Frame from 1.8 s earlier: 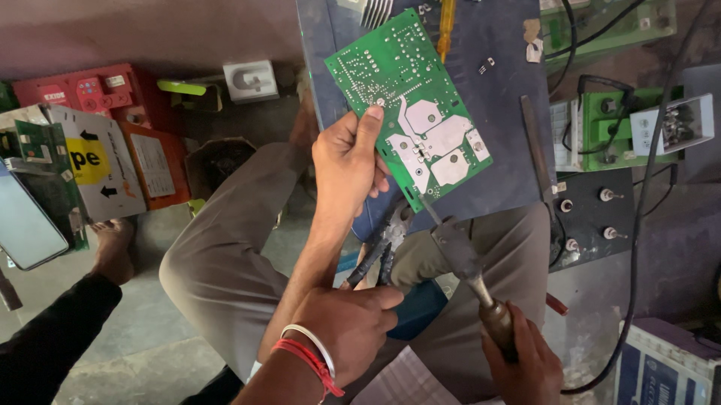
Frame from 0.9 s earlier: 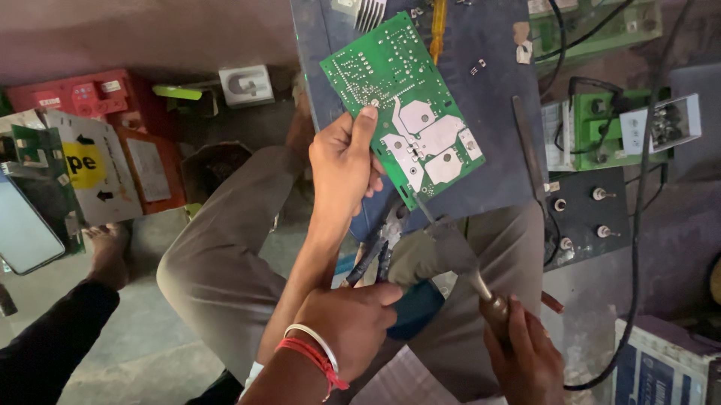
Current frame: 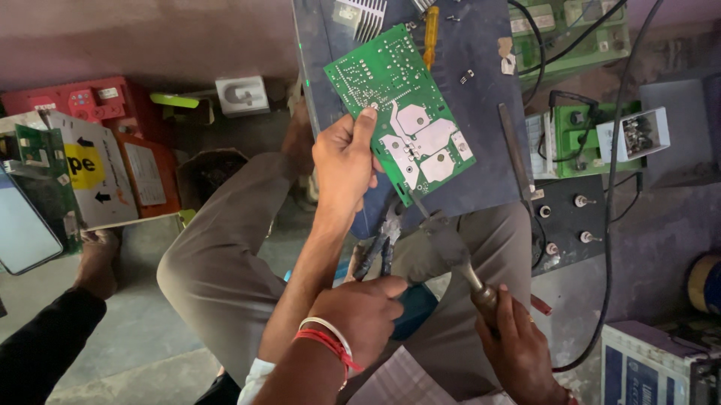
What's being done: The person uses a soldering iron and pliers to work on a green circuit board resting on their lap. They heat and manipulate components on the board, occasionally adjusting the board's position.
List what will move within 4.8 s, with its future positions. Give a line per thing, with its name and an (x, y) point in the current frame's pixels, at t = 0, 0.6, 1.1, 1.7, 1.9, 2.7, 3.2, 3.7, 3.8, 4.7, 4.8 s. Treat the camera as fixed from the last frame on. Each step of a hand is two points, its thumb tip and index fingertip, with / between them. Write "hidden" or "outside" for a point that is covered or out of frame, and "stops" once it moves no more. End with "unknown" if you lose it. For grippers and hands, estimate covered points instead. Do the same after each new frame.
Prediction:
left hand: (369, 108)/(381, 143) (369, 107)/(379, 145) (370, 106)/(379, 145) (366, 102)/(379, 137) (370, 102)/(384, 135) (371, 105)/(384, 135) (371, 104)/(384, 134) (370, 105)/(385, 132) stops

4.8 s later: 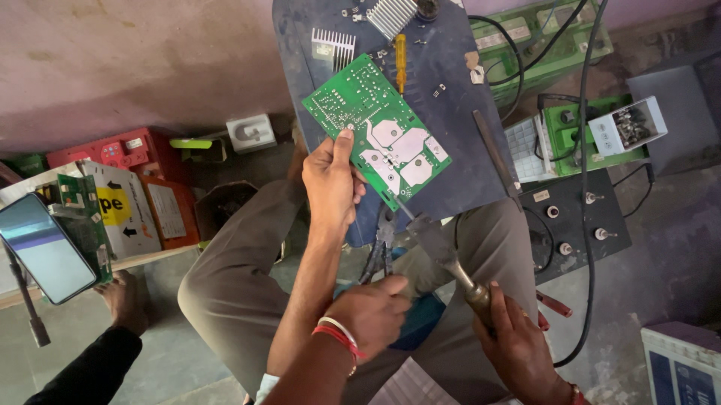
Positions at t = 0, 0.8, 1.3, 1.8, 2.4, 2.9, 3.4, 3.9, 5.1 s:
green circuit board: (376, 132) (376, 132) (376, 131) (376, 132) (376, 133) (374, 135) (375, 136) (379, 139) (364, 143)
soldering iron with wooden handle: (457, 270) (457, 270) (456, 271) (455, 271) (454, 274) (454, 274) (581, 269) (529, 282) (547, 254)
left hand: (345, 131)/(363, 151) (345, 132)/(361, 155) (345, 131)/(363, 152) (344, 132)/(362, 152) (345, 132)/(361, 152) (343, 135)/(358, 157) (341, 134)/(358, 155) (345, 137)/(360, 163) (333, 150)/(348, 170)
right hand: (477, 323)/(492, 282) (475, 322)/(490, 285) (475, 323)/(489, 285) (473, 327)/(490, 286) (474, 328)/(491, 288) (474, 329)/(492, 289) (551, 322)/(565, 299) (524, 330)/(552, 302) (527, 286)/(545, 267)

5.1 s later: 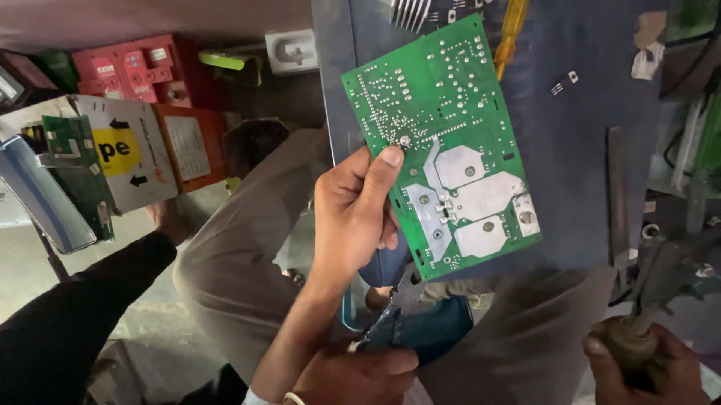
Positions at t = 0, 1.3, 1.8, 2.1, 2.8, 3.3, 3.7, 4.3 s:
green circuit board: (442, 149) (440, 151) (439, 151) (442, 150) (457, 153) (456, 160) stops
soldering iron with wooden handle: (644, 315) (625, 309) (623, 309) (626, 313) (617, 366) (570, 363) (561, 362) (560, 359)
left hand: (391, 152)/(407, 181) (389, 154)/(407, 179) (389, 154)/(407, 181) (393, 152)/(408, 181) (414, 141)/(425, 179) (413, 145)/(429, 178) stops
right hand: (596, 341)/(632, 327) (584, 341)/(600, 327) (584, 339)/(624, 325) (587, 344)/(616, 329) outside/(671, 387) outside/(613, 396) outside/(598, 393) outside/(596, 389)

